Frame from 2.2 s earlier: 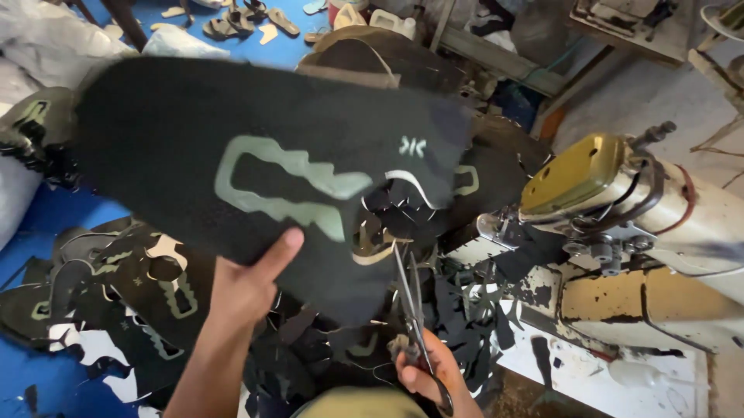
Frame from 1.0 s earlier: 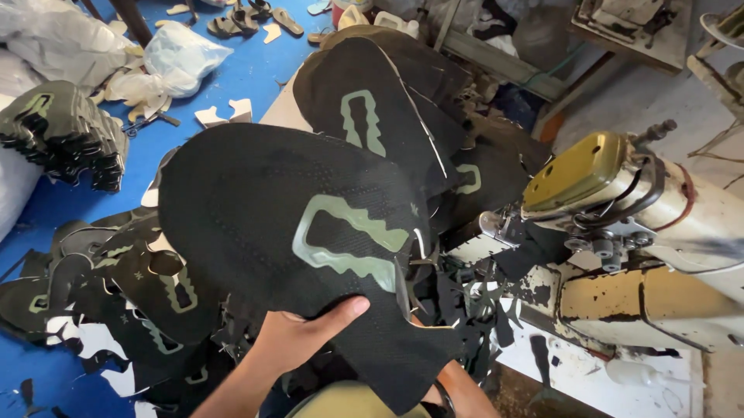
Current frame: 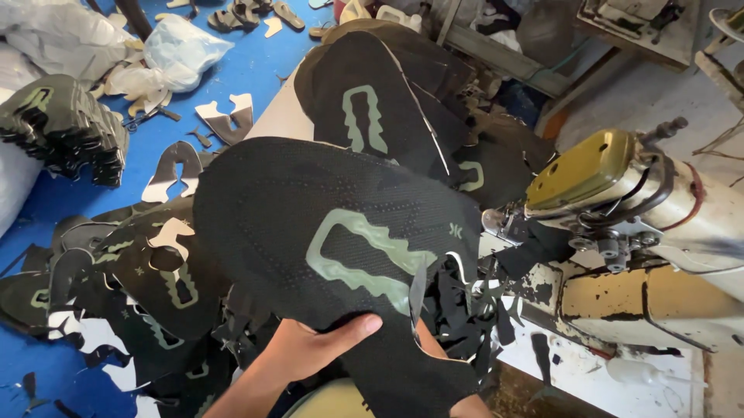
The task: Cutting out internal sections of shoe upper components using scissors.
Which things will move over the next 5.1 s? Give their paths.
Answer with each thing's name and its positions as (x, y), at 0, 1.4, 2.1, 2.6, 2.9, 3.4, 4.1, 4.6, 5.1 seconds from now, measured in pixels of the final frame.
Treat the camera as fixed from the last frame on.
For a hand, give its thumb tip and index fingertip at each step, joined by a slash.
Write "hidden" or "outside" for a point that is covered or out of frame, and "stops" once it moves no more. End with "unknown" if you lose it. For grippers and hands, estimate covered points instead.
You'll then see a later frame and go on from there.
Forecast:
metal scissors: hidden (399, 335) (397, 336) (399, 337) (411, 329) (402, 331) (405, 324) (408, 318) (411, 315)
black shoe upper with green trim: (337, 250) (350, 238) (353, 257) (368, 274) (363, 257) (366, 262) (368, 274) (367, 267) (376, 278)
left hand: (368, 318)/(366, 309) (329, 270)/(326, 238) (343, 285)/(337, 242) (358, 305)/(358, 275) (361, 296)/(355, 265) (347, 289)/(350, 263) (362, 297)/(366, 268) (354, 287)/(354, 247) (363, 285)/(363, 247)

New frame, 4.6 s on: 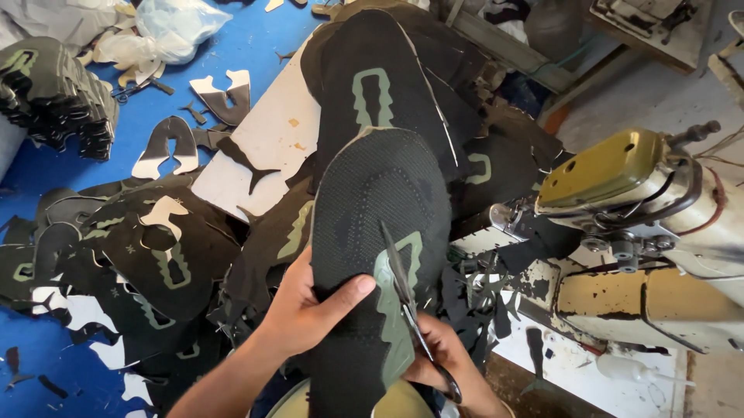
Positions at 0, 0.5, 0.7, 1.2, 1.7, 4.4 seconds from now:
metal scissors: (412, 313) (416, 311) (417, 311) (418, 277) (417, 291) (404, 282)
black shoe upper with green trim: (378, 261) (387, 274) (388, 274) (390, 255) (397, 286) (392, 301)
left hand: (364, 282)/(364, 240) (374, 280)/(375, 241) (373, 276)/(373, 245) (376, 271)/(370, 226) (374, 296)/(378, 254) (344, 307)/(346, 259)
right hand: (406, 362)/(390, 323) (412, 357)/(397, 297) (419, 371)/(409, 286) (416, 345)/(393, 282) (416, 355)/(394, 293) outside/(397, 370)

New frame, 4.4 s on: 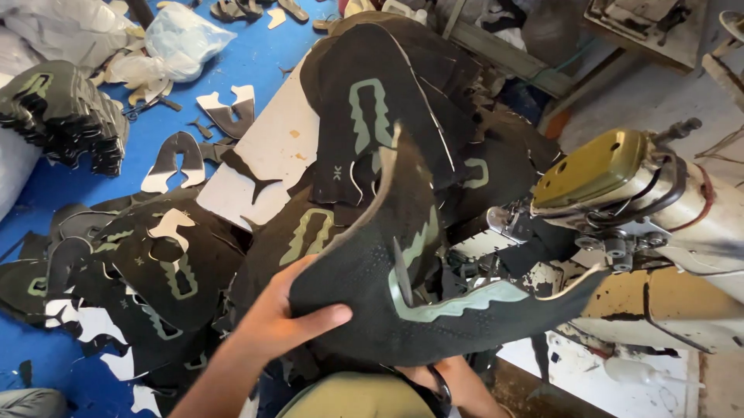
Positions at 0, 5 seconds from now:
black shoe upper with green trim: (389, 302) (372, 313)
left hand: (342, 308)/(344, 261) (355, 281)/(354, 272)

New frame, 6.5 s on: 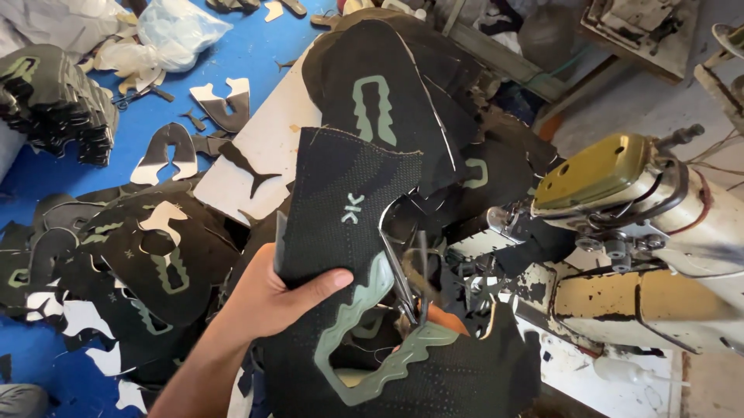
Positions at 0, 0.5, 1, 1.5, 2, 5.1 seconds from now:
metal scissors: hidden hidden (370, 264) (404, 309) (419, 300) hidden
black shoe upper with green trim: (355, 313) (363, 320) (329, 297) (172, 224) (160, 228) (160, 228)
black shoe upper with green trim: (374, 95) (374, 95) (374, 95) (374, 95) (390, 93) (358, 217)
left hand: (342, 280)/(341, 273) (355, 294)/(358, 283) (307, 283)/(305, 265) (167, 203)/(108, 191) (350, 139)/(315, 81) (365, 286)/(364, 268)

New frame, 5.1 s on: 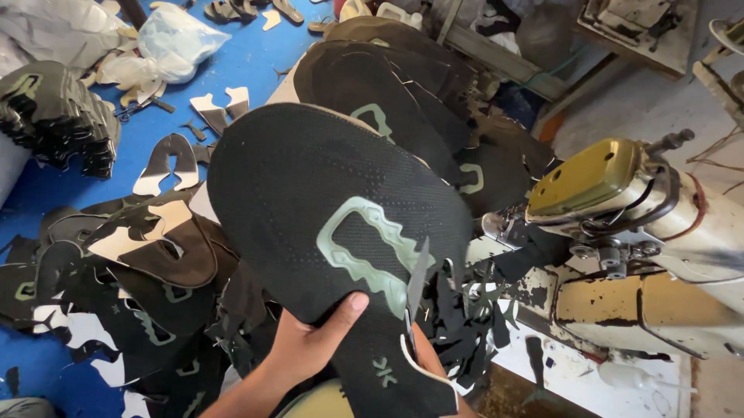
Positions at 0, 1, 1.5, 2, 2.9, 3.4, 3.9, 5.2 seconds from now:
metal scissors: hidden (396, 334) (396, 329) (395, 333) (403, 326) (401, 328) (410, 318) (412, 290)
black shoe upper with green trim: (343, 232) (351, 238) (366, 256) (367, 269) (363, 258) (369, 275) (374, 269) (396, 268)
left hand: (357, 298)/(356, 279) (327, 272)/(327, 243) (345, 288)/(350, 253) (345, 296)/(350, 261) (343, 282)/(345, 254) (354, 299)/(362, 266) (368, 299)/(370, 268) (353, 277)/(348, 230)

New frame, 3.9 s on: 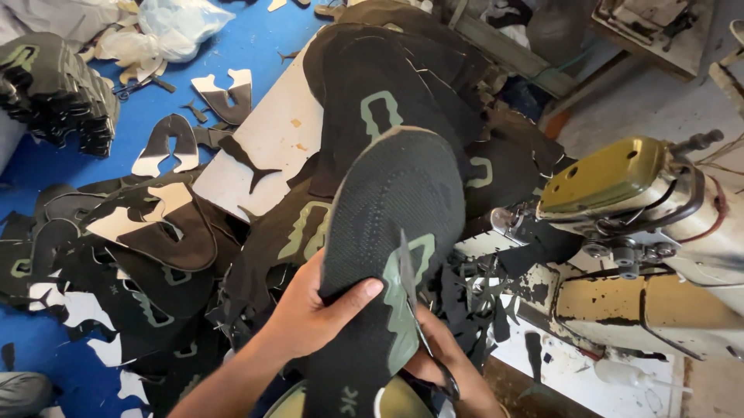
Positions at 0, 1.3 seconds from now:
metal scissors: (415, 311) (417, 283)
black shoe upper with green trim: (381, 261) (406, 261)
left hand: (376, 291)/(378, 260) (363, 269)/(358, 221)
right hand: (401, 357)/(380, 296) (432, 343)/(400, 285)

